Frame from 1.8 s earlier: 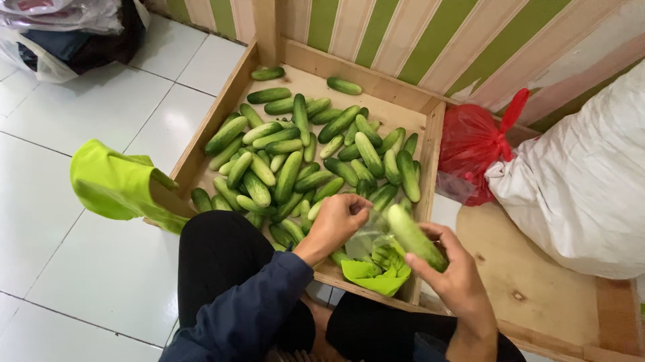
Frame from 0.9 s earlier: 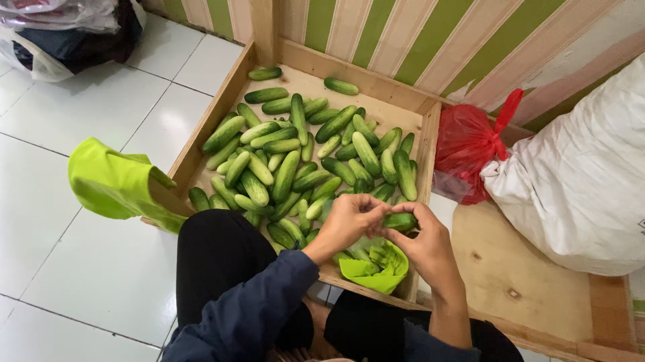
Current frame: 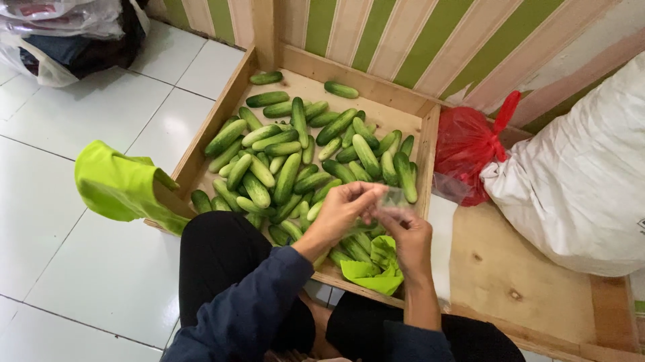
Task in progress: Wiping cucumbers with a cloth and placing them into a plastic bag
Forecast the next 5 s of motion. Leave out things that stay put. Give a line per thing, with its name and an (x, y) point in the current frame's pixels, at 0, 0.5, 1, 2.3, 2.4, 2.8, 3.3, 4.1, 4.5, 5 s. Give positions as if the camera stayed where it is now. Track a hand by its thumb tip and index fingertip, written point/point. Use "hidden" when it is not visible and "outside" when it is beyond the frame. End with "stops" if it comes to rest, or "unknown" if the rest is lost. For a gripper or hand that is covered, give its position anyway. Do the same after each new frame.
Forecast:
green cucumber: (365, 227) hidden hidden (335, 252) (336, 252) (359, 237) (353, 247) (354, 251) (358, 240) (362, 241)
clear plastic bag: (383, 209) (381, 205) (390, 216) (345, 249) (346, 249) (364, 231) (357, 242) (357, 247) (361, 236) (364, 237)
left hand: (380, 195)/(382, 186) (388, 230)/(386, 232) (385, 233)/(380, 248) (370, 235)/(374, 236) (369, 240)/(374, 232) (373, 225)/(383, 209) (376, 219)/(373, 216) (380, 228)/(365, 227) (372, 231)/(366, 228) (369, 219)/(369, 226)
right hand: (373, 213)/(378, 212) (384, 209)/(391, 215) (374, 216)/(384, 203) (381, 234)/(373, 231) (381, 232)/(372, 228) (378, 213)/(379, 216) (376, 222)/(377, 223) (379, 230)/(376, 225) (371, 230)/(372, 226) (377, 226)/(394, 206)

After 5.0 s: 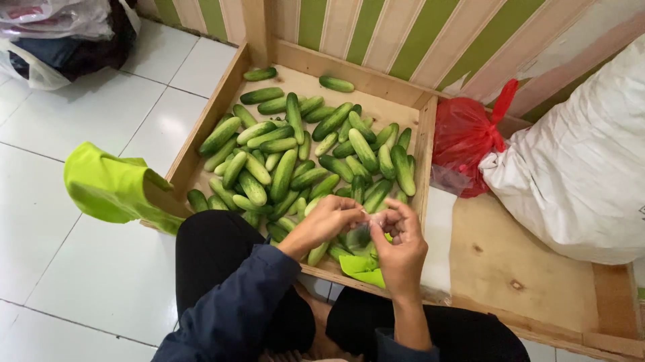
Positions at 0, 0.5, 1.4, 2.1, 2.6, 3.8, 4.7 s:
green cucumber: (358, 237) (369, 242) (364, 242) (367, 243) hidden (373, 247) (370, 239)
clear plastic bag: (360, 233) (369, 238) (367, 239) (369, 240) hidden (375, 244) (372, 237)
left hand: (364, 215)/(365, 223) (370, 220)/(371, 223) (376, 224)/(380, 221) (377, 221)/(381, 217) (378, 214)/(375, 213) (381, 223)/(391, 211) (383, 228)/(375, 225)
right hand: (372, 222)/(389, 201) (380, 228)/(418, 190) (384, 224)/(423, 180) (385, 222)/(435, 187) (384, 221)/(428, 188) (389, 225)/(429, 188) (381, 223)/(383, 215)

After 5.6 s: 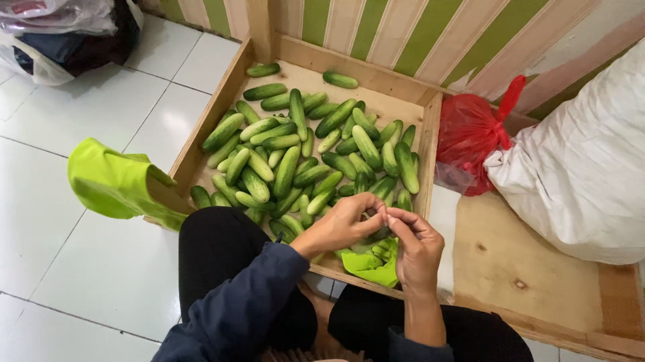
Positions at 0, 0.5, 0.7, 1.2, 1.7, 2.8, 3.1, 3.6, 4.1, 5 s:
green cucumber: (378, 233) hidden hidden hidden hidden (489, 244) (473, 250) (476, 253) (479, 249) (497, 236)
clear plastic bag: (380, 230) (378, 212) (379, 213) (417, 219) (432, 217) (492, 246) (474, 250) (477, 253) (479, 250) (497, 236)
left hand: (384, 218)/(383, 217) (379, 208)/(380, 213) (382, 210)/(381, 214) (418, 227)/(425, 215) (429, 225)/(431, 220) (472, 255)/(458, 245) (469, 267)/(455, 250) (474, 280)/(463, 254) (481, 276)/(467, 250) (449, 256)/(450, 245)
right hand: (388, 218)/(391, 208) (380, 215)/(383, 204) (380, 215)/(383, 208) (422, 216)/(417, 210) (437, 217)/(437, 215) (511, 261)/(509, 259) (488, 279)/(486, 277) (481, 287)/(475, 285) (471, 270)/(480, 257) (476, 247)/(480, 235)

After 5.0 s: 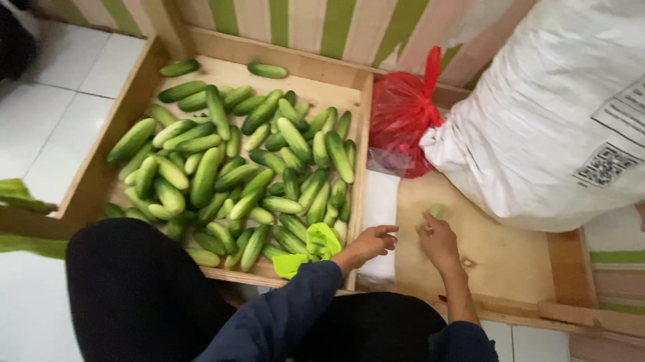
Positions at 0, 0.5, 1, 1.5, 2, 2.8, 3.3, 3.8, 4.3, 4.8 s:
green cucumber: (435, 214) (421, 229) stops
clear plastic bag: (435, 214) (421, 233) stops
small lime green cloth: (311, 250) (305, 261) (308, 264) (305, 266) (268, 235) (280, 228) (284, 224) (287, 234) (276, 230) (284, 227)
small pale green cucumber: (225, 209) (225, 209) (230, 212) (228, 201) (272, 210) hidden hidden (275, 231) (276, 235) (278, 238)
left hand: (393, 240)/(396, 229) (268, 203)/(275, 192) (231, 214)/(235, 216) (242, 206)/(230, 200) (271, 206)/(283, 199) (294, 228)/(305, 221) (289, 225)/(301, 215) (269, 211)/(284, 215) (290, 216)/(305, 222) (289, 228)/(293, 229)
right hand: (419, 228)/(424, 215) (318, 238)/(331, 231) (328, 258)/(339, 256) (323, 262)/(340, 262) (282, 223)/(290, 203) (288, 226)/(309, 206) (293, 222)/(308, 205) (305, 216)/(313, 211) (285, 219)/(296, 201) (298, 214)/(309, 199)

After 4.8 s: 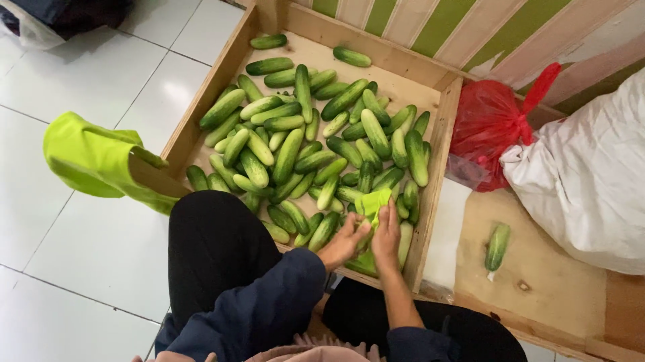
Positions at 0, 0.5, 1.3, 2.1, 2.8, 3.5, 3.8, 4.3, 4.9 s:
small lime green cloth: (370, 221) (368, 235) (370, 245) (360, 218) (358, 215) (379, 230) (361, 213) (391, 238) (365, 244)
left hand: (370, 222)/(369, 223) (373, 231)/(370, 220) (374, 233)/(370, 214) (351, 213)/(363, 217) (357, 223)/(361, 223) (359, 219)/(363, 211) (356, 223)/(367, 222) (361, 231)/(366, 212) (367, 229)/(374, 222)
right hand: (381, 210)/(389, 197) (382, 212)/(379, 206) (390, 211)/(381, 219) (357, 222)/(355, 204) (363, 214)/(365, 204) (411, 212)/(400, 203) (368, 213)/(368, 200) (431, 216)/(418, 207) (375, 208)/(373, 196)

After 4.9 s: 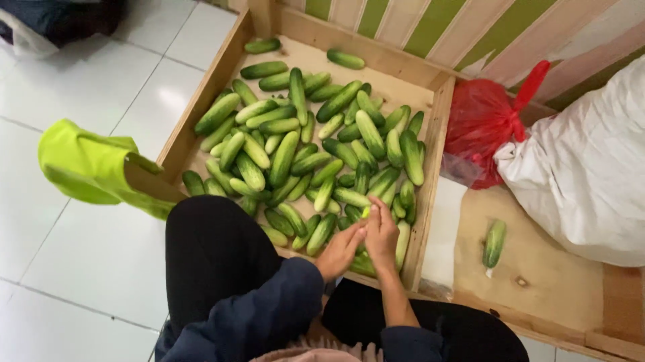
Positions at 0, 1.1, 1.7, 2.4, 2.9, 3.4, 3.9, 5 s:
small lime green cloth: (364, 241) (385, 239) (374, 244) stops
small pale green cucumber: hidden (386, 228) (411, 230) (384, 211) (343, 195) (369, 210) (399, 227) (392, 246)
clear plastic bag: hidden hidden (437, 217) (411, 208) (367, 199) (385, 193) (361, 174) (353, 178)
left hand: (366, 227)/(372, 219) (387, 233)/(389, 226) (413, 225)/(410, 222) (395, 202)/(392, 199) (352, 186)/(353, 188) (378, 220)/(383, 203) (364, 190)/(363, 163) (308, 165)/(307, 149)
right hand: (373, 205)/(370, 193) (399, 205)/(385, 203) (422, 234)/(438, 231) (415, 208)/(419, 207) (354, 229)/(342, 228) (379, 217)/(386, 204) (420, 220)/(413, 209) (385, 218)/(388, 221)

